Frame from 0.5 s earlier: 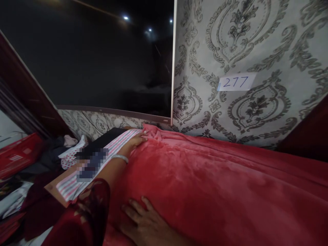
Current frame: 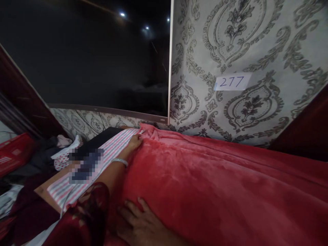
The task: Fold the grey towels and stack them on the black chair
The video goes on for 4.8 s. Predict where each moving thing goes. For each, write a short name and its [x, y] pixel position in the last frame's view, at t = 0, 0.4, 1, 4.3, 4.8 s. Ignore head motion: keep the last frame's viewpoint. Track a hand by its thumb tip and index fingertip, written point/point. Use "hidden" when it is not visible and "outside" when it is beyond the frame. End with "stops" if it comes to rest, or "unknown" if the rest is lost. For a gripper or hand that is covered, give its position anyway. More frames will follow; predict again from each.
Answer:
red fleece blanket: [225, 202] [234, 203] [227, 207] [217, 216] [216, 214]
left hand: [143, 139]/[144, 138] [147, 146]/[146, 141] [104, 197]/[94, 208] unknown
right hand: outside/[109, 230] outside/[109, 236] outside/[111, 234] [231, 155]/[238, 162] [232, 161]/[235, 161]

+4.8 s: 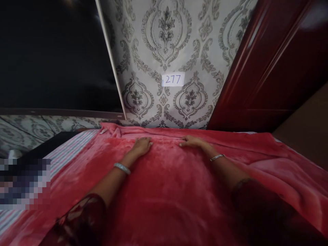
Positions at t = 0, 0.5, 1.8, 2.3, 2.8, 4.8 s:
red fleece blanket: [177, 191] [179, 190] [184, 175] [185, 180] [186, 186] [190, 192]
left hand: [151, 143]/[150, 141] [148, 141]/[144, 142] [114, 138]/[112, 142] unknown
right hand: [179, 145]/[182, 145] [183, 145]/[185, 146] [159, 167]/[155, 156] [159, 167]/[155, 156] [158, 166]/[156, 156] [179, 151]/[180, 138]

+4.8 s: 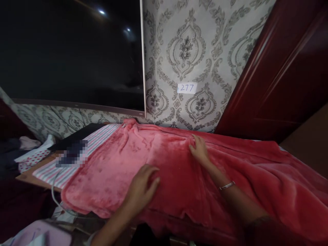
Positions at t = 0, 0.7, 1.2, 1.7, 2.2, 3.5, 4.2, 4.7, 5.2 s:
red fleece blanket: [195, 181] [187, 172] [158, 178] [177, 183] [179, 180] [174, 160] [171, 158] [172, 161] [170, 155]
left hand: [160, 181]/[163, 174] [148, 188]/[146, 164] [74, 163]/[78, 147] [117, 169]/[120, 158] [135, 163]/[137, 155] [197, 168]/[199, 160] unknown

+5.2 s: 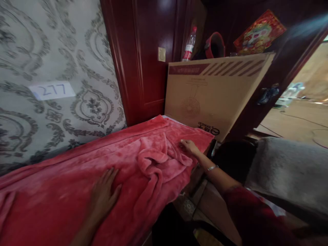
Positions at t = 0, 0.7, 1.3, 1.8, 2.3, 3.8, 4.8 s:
red fleece blanket: [82, 198] [82, 203] [86, 201] [88, 204] [87, 204] [91, 202] [93, 186]
left hand: [117, 184]/[117, 171] [130, 191]/[132, 191] [156, 165]/[160, 155] [147, 140]/[143, 143] [150, 153]/[150, 153] [196, 176]/[195, 161] [187, 186]/[191, 182]
right hand: [178, 139]/[178, 146] [188, 144]/[190, 148] [197, 172]/[198, 171] [200, 172]/[197, 174] [203, 176]/[200, 178] [203, 159]/[197, 153] [161, 129]/[162, 131]

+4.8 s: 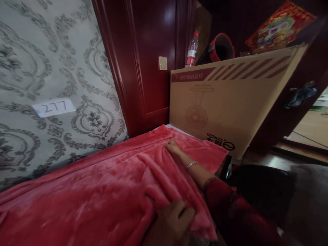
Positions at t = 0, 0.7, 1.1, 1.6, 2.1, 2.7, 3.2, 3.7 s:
red fleece blanket: [79, 212] [76, 220] outside [83, 225] [102, 207] [100, 207] [114, 190] [89, 226]
left hand: [188, 229]/[194, 223] [188, 211]/[199, 203] [208, 221]/[212, 210] [158, 151]/[161, 151] [159, 137]/[160, 140] [150, 127]/[150, 129] unknown
right hand: [163, 141]/[164, 143] [186, 154]/[190, 165] [211, 197]/[209, 206] [209, 206]/[200, 206] [217, 183]/[209, 185] [198, 163]/[195, 164] [198, 170]/[196, 172] [199, 172]/[198, 173]

